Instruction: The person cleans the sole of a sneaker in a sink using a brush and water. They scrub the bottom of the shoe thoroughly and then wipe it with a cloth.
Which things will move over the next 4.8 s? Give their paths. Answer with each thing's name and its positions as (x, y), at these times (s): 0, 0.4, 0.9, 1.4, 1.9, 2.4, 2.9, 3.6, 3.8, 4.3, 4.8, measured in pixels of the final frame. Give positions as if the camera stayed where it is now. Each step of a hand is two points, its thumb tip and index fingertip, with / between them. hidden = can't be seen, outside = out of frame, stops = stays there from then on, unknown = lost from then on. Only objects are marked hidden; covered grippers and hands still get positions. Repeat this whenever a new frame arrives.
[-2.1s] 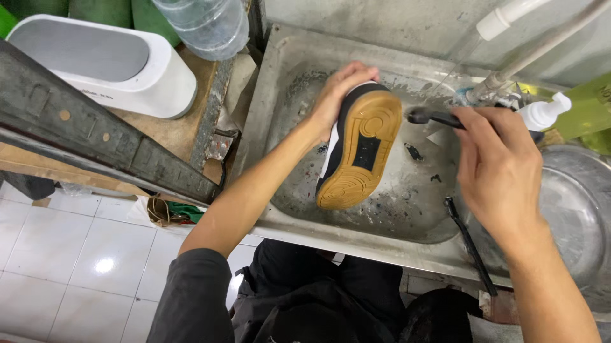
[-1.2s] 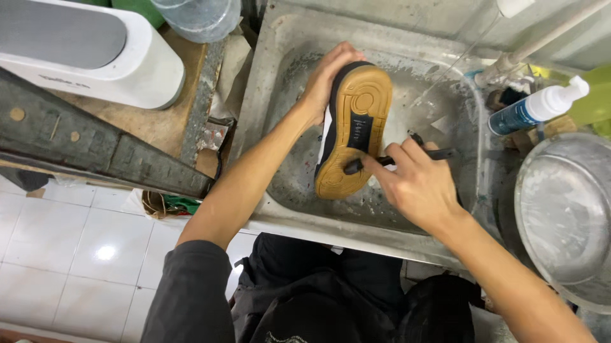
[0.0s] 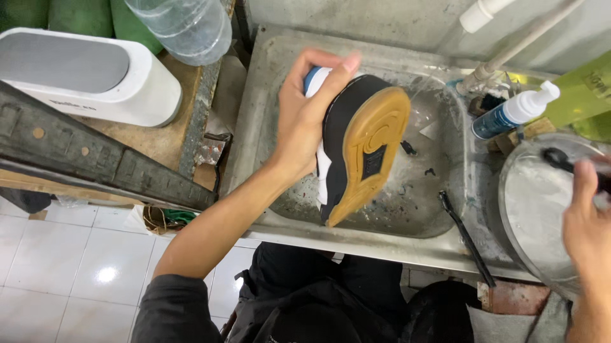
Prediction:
sneaker with tan sole: (359, 145) (351, 153) (345, 155) (345, 158) (354, 134) (396, 72) (417, 91) (420, 81) (417, 80) (382, 133) (366, 155)
black round-headed scrub brush: (488, 144) (451, 134) (430, 153) (451, 134) (531, 138) outside outside outside outside outside (433, 145)
left hand: (353, 70)/(341, 82) (338, 93)/(326, 94) (321, 91)/(311, 89) (307, 96)/(299, 95) (316, 60)/(314, 59) (379, 6)/(373, 2) (399, 26)/(395, 23) (405, 14)/(399, 11) (402, 14)/(395, 11) (372, 57)/(361, 61) (364, 81)/(349, 83)

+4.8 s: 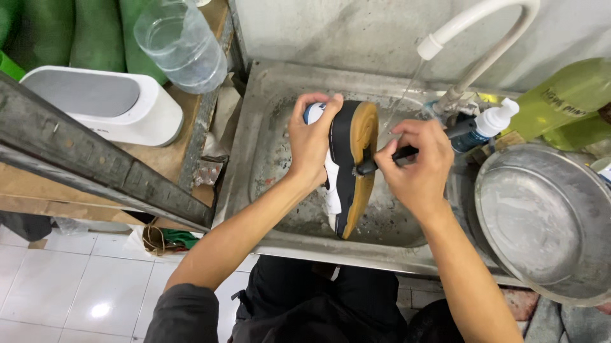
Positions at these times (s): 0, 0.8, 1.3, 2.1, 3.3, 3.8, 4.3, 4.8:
sneaker with tan sole: (348, 164) (355, 162) (356, 164) (360, 167) (398, 104) (394, 98) (391, 98) (351, 151)
black round-headed scrub brush: (407, 152) (417, 147) (420, 149) (424, 146) hidden hidden outside (554, 227)
left hand: (342, 99)/(330, 100) (347, 102)/(335, 104) (348, 105)/(336, 108) (351, 105)/(340, 106) (384, 41)/(371, 48) (379, 37)/(369, 46) (376, 36)/(364, 46) (341, 67)/(340, 69)
right hand: (396, 140)/(397, 141) (406, 140)/(410, 137) (408, 141)/(415, 138) (419, 141)/(424, 137) unknown

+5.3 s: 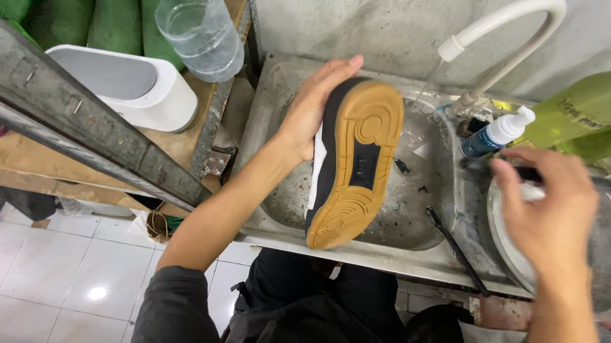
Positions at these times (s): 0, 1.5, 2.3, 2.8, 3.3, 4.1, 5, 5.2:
sneaker with tan sole: (356, 162) (350, 164) (383, 113) (406, 82) (376, 116) (329, 164) (330, 169) (334, 169)
black round-headed scrub brush: (523, 173) (451, 149) (577, 222) (581, 233) (587, 203) (388, 188) (386, 196) (399, 182)
left hand: (359, 68)/(361, 80) (344, 79)/(329, 95) (375, 40)/(359, 59) (388, 9)/(370, 32) (354, 35)/(337, 60) (282, 100)/(279, 117) (278, 104)/(277, 124) (282, 107)/(281, 126)
right hand: (496, 166)/(505, 161) (441, 140)/(447, 134) (562, 224)/(566, 219) (563, 231)/(567, 228) (579, 208)/(579, 201) (376, 175)/(381, 172) (374, 187)/(376, 186) (390, 172)/(392, 173)

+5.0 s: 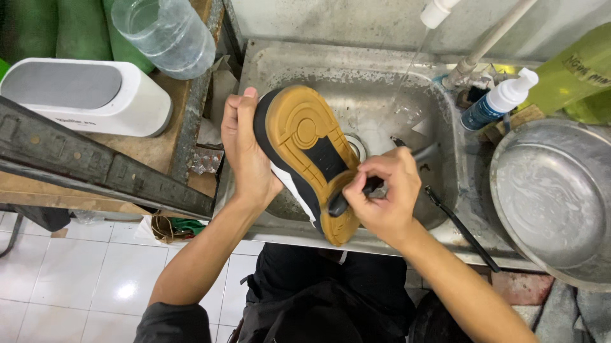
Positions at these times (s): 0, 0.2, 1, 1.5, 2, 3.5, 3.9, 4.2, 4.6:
sneaker with tan sole: (312, 160) (316, 160) (315, 162) (347, 150) (341, 149) (351, 145) (349, 142) stops
black round-headed scrub brush: (374, 183) (388, 166) (570, 172) (518, 160) (432, 185) (402, 191) (402, 204) (395, 214) (414, 194)
left hand: (249, 97)/(251, 118) (254, 100)/(256, 120) (255, 94)/(254, 114) (303, 70)/(298, 95) (298, 72)/(292, 98) (323, 68)/(313, 93) (318, 67)/(307, 91) (316, 72)/(305, 93) (310, 75)/(298, 96)
right hand: (361, 174)/(363, 174) (378, 156)/(380, 158) (553, 155)/(567, 169) (507, 172)/(503, 158) (401, 191)/(401, 192) (381, 196)/(373, 195) (378, 216)/(365, 213) (373, 222)/(364, 220) (386, 206)/(382, 201)

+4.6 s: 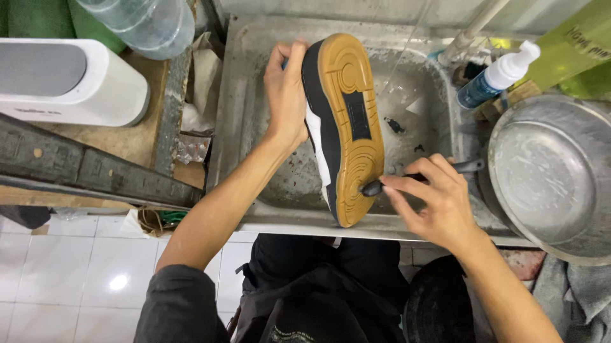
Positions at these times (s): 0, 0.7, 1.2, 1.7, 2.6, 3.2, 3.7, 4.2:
sneaker with tan sole: (345, 126) (339, 124) (340, 125) (337, 127) (339, 125) (340, 127) (340, 52) (377, 7)
black round-headed scrub brush: (416, 176) (399, 176) (378, 183) (384, 182) (375, 190) (377, 195) (577, 181) (577, 187)
left hand: (304, 49)/(291, 74) (294, 53)/(287, 75) (294, 53)/(289, 75) (291, 55)/(284, 78) (291, 57)/(286, 80) (293, 57)/(291, 73) outside/(273, 6) outside
right hand: (387, 189)/(384, 185) (387, 171)/(392, 166) (364, 177)/(371, 171) (376, 177)/(378, 173) (357, 187)/(361, 200) (356, 194)/(362, 198) (561, 181)/(568, 173) (548, 190)/(561, 180)

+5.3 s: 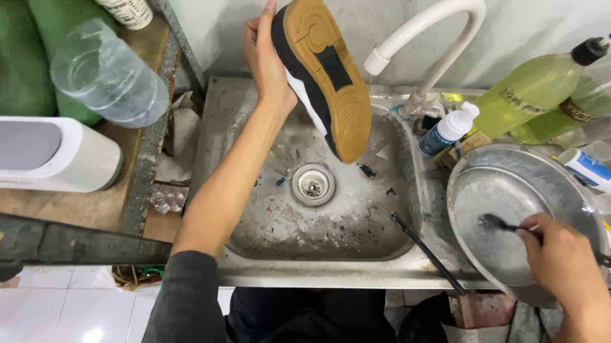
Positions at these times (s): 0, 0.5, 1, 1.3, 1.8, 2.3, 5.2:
sneaker with tan sole: (325, 76) (296, 171) (297, 187) (315, 181) (317, 176) (318, 177) (334, 91)
black round-headed scrub brush: (533, 232) (455, 216) (397, 202) (394, 194) (360, 205) (368, 191) hidden
left hand: (268, 14)/(265, 40) (250, 94)/(260, 104) (277, 102)/(284, 114) (303, 103)/(313, 111) (303, 106)/(319, 123) (310, 106)/(323, 118) (280, 27)/(291, 41)
right hand: (523, 239)/(524, 232) (426, 211)/(437, 199) (378, 190)/(380, 184) (364, 189)/(359, 192) (320, 238)/(324, 231) (333, 213)/(337, 223) unknown

